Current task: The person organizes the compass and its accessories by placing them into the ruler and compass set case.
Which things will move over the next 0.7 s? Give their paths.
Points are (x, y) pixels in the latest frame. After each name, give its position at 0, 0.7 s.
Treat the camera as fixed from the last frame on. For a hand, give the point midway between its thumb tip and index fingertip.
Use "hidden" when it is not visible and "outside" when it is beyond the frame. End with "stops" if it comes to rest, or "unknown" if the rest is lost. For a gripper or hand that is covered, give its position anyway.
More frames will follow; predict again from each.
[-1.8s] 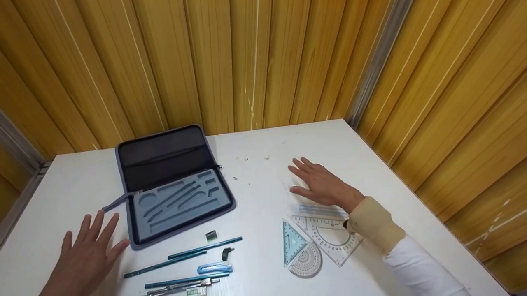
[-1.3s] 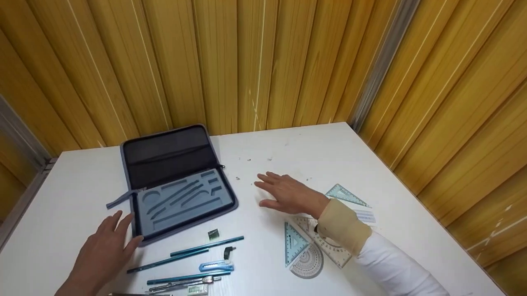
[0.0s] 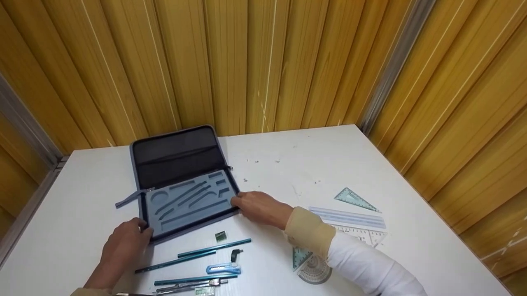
blue zippered compass case: (184, 183) (197, 181)
left hand: (151, 231) (163, 228)

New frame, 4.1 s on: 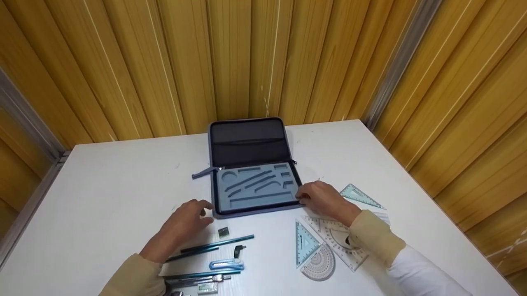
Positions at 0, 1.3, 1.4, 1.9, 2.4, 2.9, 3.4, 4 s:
teal pencil: (217, 244) (217, 244) (217, 244) (219, 243) (218, 243) (217, 244) (218, 221) (252, 199)

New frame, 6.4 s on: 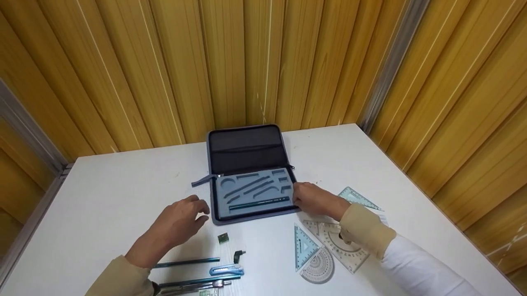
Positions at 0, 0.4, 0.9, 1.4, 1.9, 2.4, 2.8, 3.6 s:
teal pencil: (181, 263) (181, 263) (181, 263) (182, 263) (183, 263) (183, 257) (191, 237) (239, 206)

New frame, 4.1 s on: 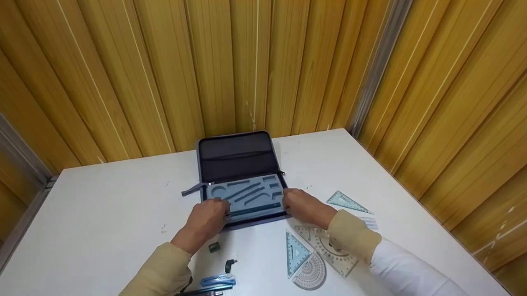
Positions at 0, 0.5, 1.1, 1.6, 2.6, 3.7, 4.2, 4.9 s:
teal pencil: (198, 291) (198, 291) (198, 291) (198, 291) (198, 291) (198, 291) (195, 286) (192, 278)

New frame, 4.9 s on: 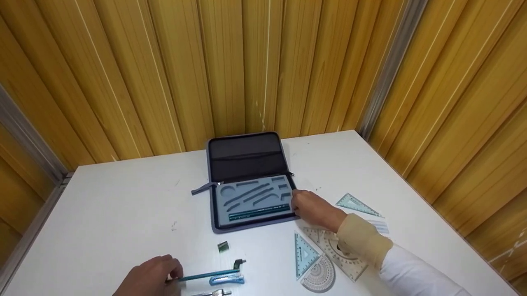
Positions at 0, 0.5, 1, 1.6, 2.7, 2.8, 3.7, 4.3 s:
teal pencil: (202, 276) (228, 236) (257, 218) (260, 213) stops
left hand: (185, 285) (211, 250) (234, 228) (243, 217) (248, 218) (248, 218) (239, 216) (214, 239)

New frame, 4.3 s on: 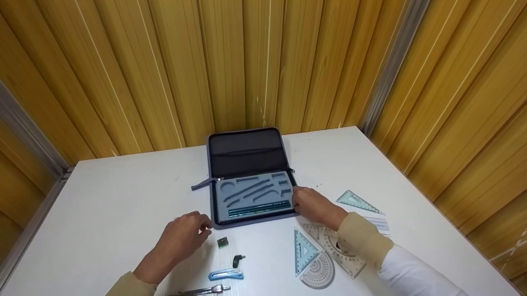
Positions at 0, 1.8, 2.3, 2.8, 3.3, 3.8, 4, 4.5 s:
small round whitish tape roll: hidden hidden hidden (149, 278) (180, 223) (212, 188) (218, 185) (227, 183)

